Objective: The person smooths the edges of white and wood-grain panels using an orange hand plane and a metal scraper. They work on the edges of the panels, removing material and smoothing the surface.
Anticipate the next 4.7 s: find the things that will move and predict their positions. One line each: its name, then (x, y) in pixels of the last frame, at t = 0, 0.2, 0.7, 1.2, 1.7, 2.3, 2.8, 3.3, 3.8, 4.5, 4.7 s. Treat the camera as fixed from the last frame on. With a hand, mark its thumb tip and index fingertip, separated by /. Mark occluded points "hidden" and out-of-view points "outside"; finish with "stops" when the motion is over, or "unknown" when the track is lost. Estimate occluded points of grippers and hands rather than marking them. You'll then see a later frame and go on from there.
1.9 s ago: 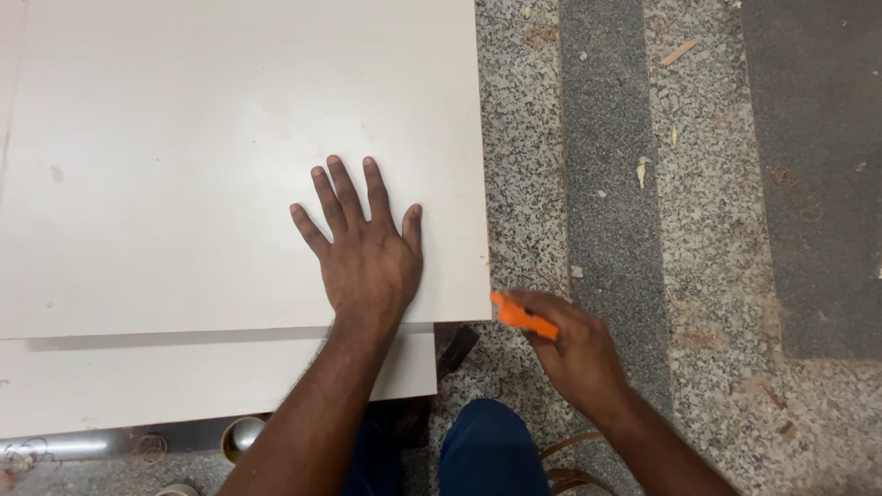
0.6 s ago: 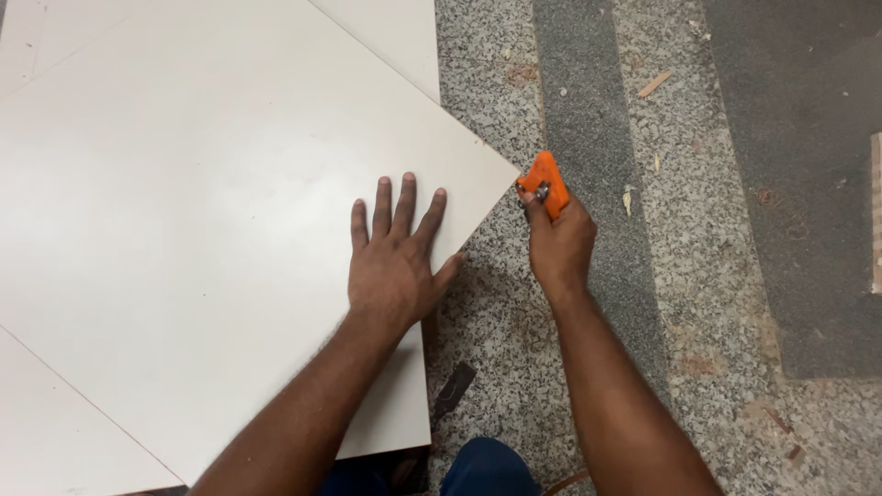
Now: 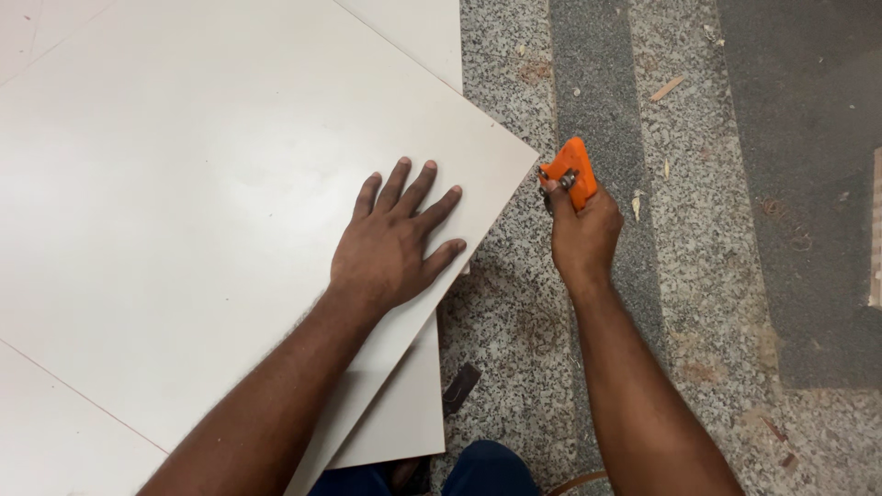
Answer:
square panel with white and wood-grain faces: (207, 200) (203, 196) (206, 201) (206, 199) (201, 206) (198, 224) (196, 218) (204, 232) (231, 285) (486, 170) outside
orange hand plane (edge trimmer): (573, 174) (572, 163) (546, 194) (521, 199) (494, 260) (473, 378) (455, 487) (583, 424) hidden hidden hidden
left hand: (464, 246)/(458, 192) (464, 247)/(458, 193) (464, 239)/(461, 191) (465, 199)/(459, 155) (457, 185)/(450, 140) (445, 170)/(429, 123) (442, 158)/(426, 116) (463, 207)/(438, 151) (313, 473)/(316, 430) unknown
right hand: (554, 185)/(556, 187) (553, 173)/(558, 177) (531, 205)/(534, 200) (506, 208)/(511, 210) (482, 269)/(486, 253) (468, 384)/(463, 349) (461, 489)/(447, 446) (581, 438)/(604, 421) (535, 390)/(561, 379) (679, 257)/(645, 219) (763, 98)/(683, 114)

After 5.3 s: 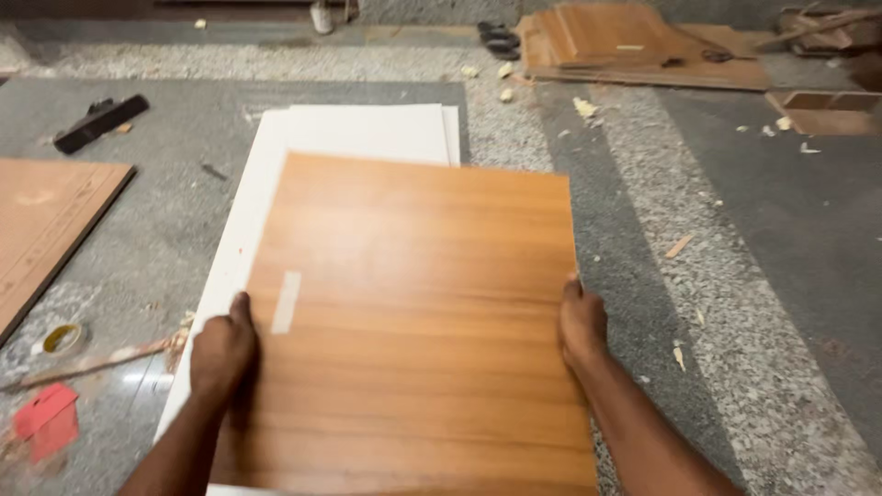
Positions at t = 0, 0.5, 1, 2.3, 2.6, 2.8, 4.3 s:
square panel with white and wood-grain faces: (413, 317) (360, 371) (301, 367) (340, 320) (359, 327) (367, 339) (372, 332)
left hand: (243, 296)/(238, 335) (283, 453)/(253, 420) outside (300, 275)/(273, 255) (295, 274)/(268, 254) stops
right hand: (574, 274)/(568, 291) (381, 392)/(403, 341) (352, 389)/(382, 339) (364, 394)/(388, 344) (360, 396)/(385, 345) (357, 390)/(382, 340) (511, 259)/(511, 267)

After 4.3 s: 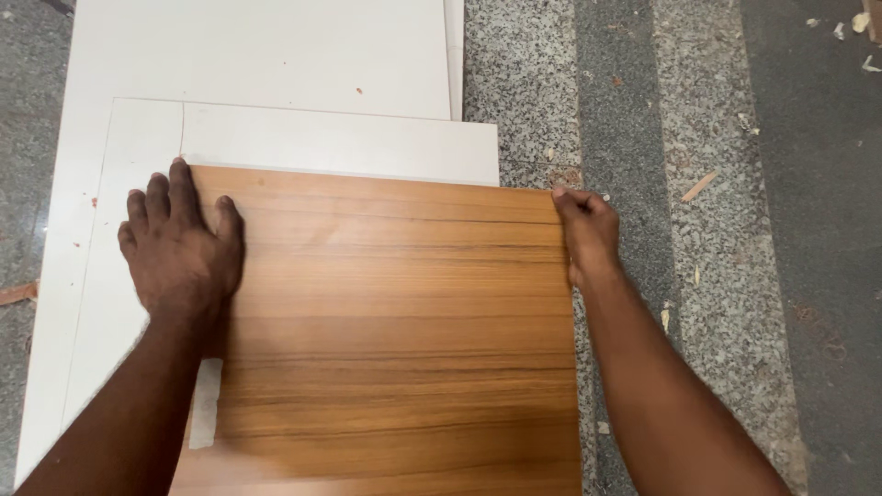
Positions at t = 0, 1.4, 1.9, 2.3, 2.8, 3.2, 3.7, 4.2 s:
square panel with white and wood-grain faces: (383, 351) (342, 355) (319, 488) (319, 488) (319, 488) (319, 488) (352, 326) (320, 266)
metal scraper (wide chisel): hidden hidden hidden hidden (526, 486) (478, 409) (343, 192) (251, 173)
left hand: (227, 202)/(172, 164) outside outside outside outside outside/(476, 490) (228, 163)/(142, 154) (189, 199)/(163, 189)
right hand: (562, 190)/(557, 200) (450, 255)/(469, 219) (421, 324)/(428, 297) outside outside outside/(626, 472) (344, 222)/(336, 145) (249, 193)/(262, 160)

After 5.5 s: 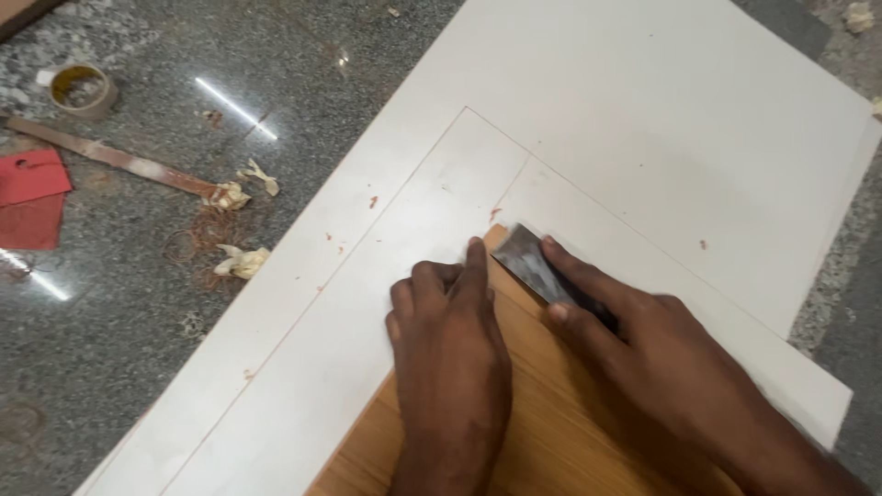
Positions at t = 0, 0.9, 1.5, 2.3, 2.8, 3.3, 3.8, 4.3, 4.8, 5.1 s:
metal scraper (wide chisel): (542, 274) (540, 279) (612, 370) (615, 344) (623, 350) outside outside outside outside outside
left hand: (483, 287)/(470, 240) (485, 292)/(450, 233) (509, 283)/(477, 234) (495, 213)/(474, 243) (493, 209)/(475, 222) (716, 338)/(704, 259) (770, 473)/(783, 387) (769, 469)/(786, 383) (763, 473)/(782, 386) (759, 473)/(781, 388)
right hand: (548, 307)/(554, 259) (547, 315)/(553, 259) (603, 417)/(628, 356) (585, 378)/(634, 323) (597, 399)/(633, 321) outside outside outside outside outside

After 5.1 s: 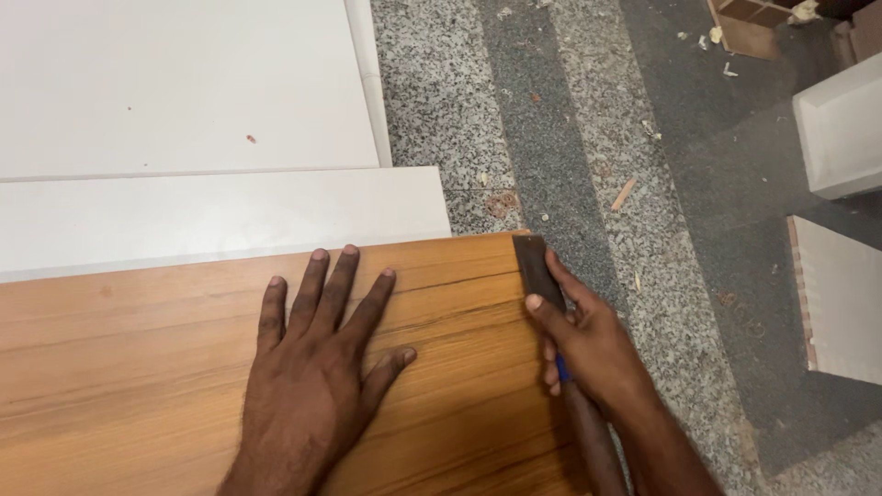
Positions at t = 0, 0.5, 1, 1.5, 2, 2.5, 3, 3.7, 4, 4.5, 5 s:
square panel with white and wood-grain faces: (303, 406) (303, 406) (303, 406) (303, 406) (303, 406) (303, 406) (303, 406) (303, 406) (303, 406) outside outside
metal scraper (wide chisel): (539, 281) (428, 239) (415, 269) (460, 254) (474, 249) (490, 237) (340, 313) (255, 388) (224, 453) outside outside
left hand: (410, 353)/(387, 268) (398, 346)/(391, 261) (349, 339)/(375, 280) (413, 302)/(411, 276) (412, 283)/(422, 259) (463, 271)/(468, 245) (430, 232)/(447, 204) (310, 426)/(252, 379) outside/(216, 460) outside outside
right hand: (527, 297)/(558, 262) (437, 262)/(413, 268) (532, 253)/(505, 271) (544, 254)/(538, 245) (535, 254)/(529, 241) (539, 254)/(532, 238) (476, 264)/(532, 223) (461, 245)/(532, 202) (508, 396)/(557, 331) outside outside

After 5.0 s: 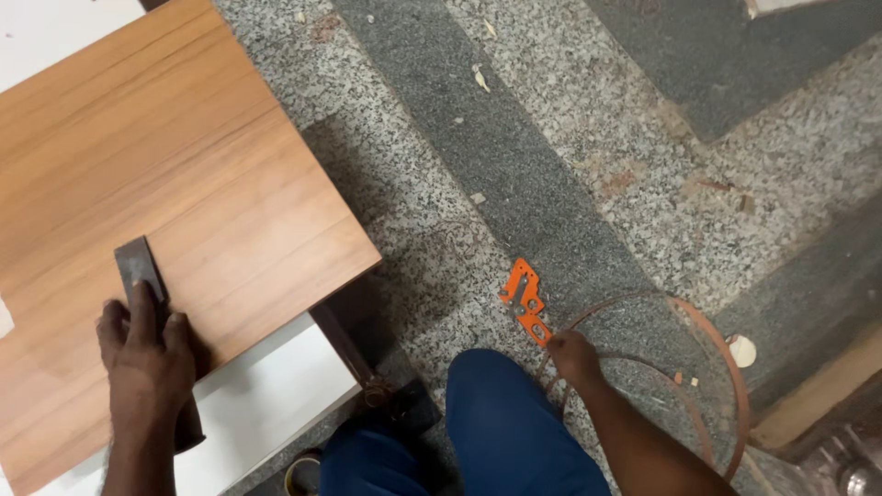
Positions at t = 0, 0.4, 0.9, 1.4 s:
orange hand plane (edge trimmer): (525, 299) (527, 294) (506, 276) outside
metal scraper (wide chisel): (142, 278) (143, 292) (161, 319) (270, 471)
left hand: (180, 318)/(144, 284) (178, 331)/(137, 300) (189, 351)/(144, 330) outside
right hand: (540, 341)/(547, 344) (523, 339)/(550, 314) (528, 295)/(525, 315) outside

